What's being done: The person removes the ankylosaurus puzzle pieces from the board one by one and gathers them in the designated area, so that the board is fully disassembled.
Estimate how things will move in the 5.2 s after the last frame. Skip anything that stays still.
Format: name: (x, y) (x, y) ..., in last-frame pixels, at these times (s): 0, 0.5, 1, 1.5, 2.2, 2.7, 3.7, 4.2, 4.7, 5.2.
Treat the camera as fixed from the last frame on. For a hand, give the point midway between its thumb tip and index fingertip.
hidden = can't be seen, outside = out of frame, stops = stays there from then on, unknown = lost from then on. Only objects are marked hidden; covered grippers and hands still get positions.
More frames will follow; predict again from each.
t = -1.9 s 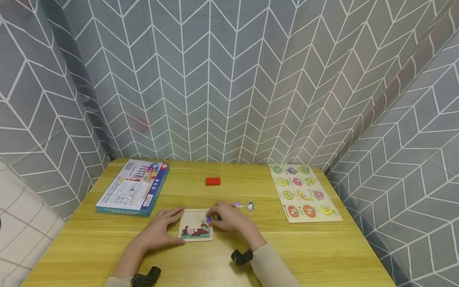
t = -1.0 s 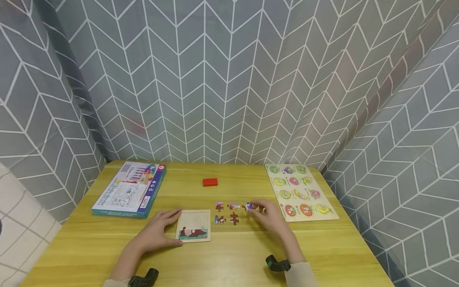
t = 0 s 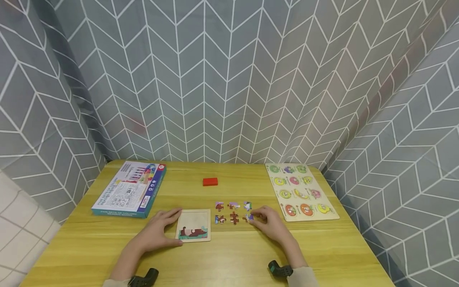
teal and maroon jigsaw corner piece: (182, 234) (182, 234) (182, 234) (182, 234) (183, 233) (183, 234) (183, 234) (183, 234) (205, 218) (222, 229)
right hand: (248, 219) (229, 204) (190, 209) (181, 223) (180, 231) (182, 232) (181, 234) (180, 233) (203, 218) (221, 230)

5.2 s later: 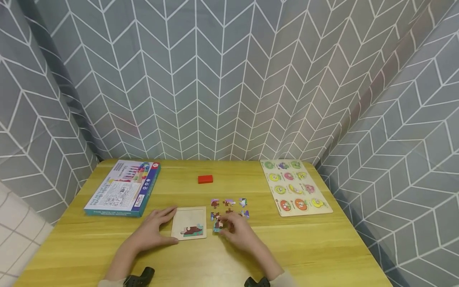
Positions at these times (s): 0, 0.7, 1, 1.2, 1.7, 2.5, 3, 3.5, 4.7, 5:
maroon, pink and teal jigsaw edge piece: (189, 231) (189, 231) (189, 231) (189, 231) (189, 231) (187, 233) (188, 232) (187, 231) (191, 225) (212, 215)
right hand: (216, 227) (213, 232) (213, 232) (213, 232) (207, 217) (186, 231) (185, 231) (185, 233) (187, 228) (209, 216)

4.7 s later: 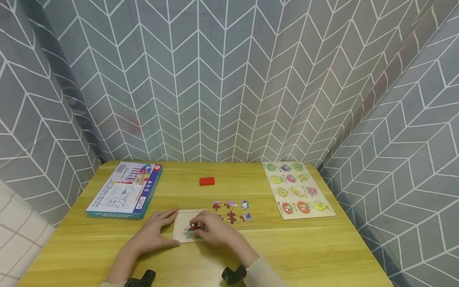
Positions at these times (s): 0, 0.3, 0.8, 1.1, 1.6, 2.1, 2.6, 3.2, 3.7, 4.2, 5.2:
maroon, pink and teal jigsaw edge piece: (192, 227) (214, 217) (234, 226) (231, 234) stops
light blue jigsaw corner piece with maroon tip: (199, 233) (199, 233) (199, 233) (199, 233) (199, 233) (199, 233) (199, 233) (200, 234) (200, 233) (199, 233) (235, 217)
right hand: (189, 230) (211, 218) (233, 227) (230, 234) (230, 235) (226, 224) (199, 227) (196, 234) (196, 234) (196, 235) (233, 216)

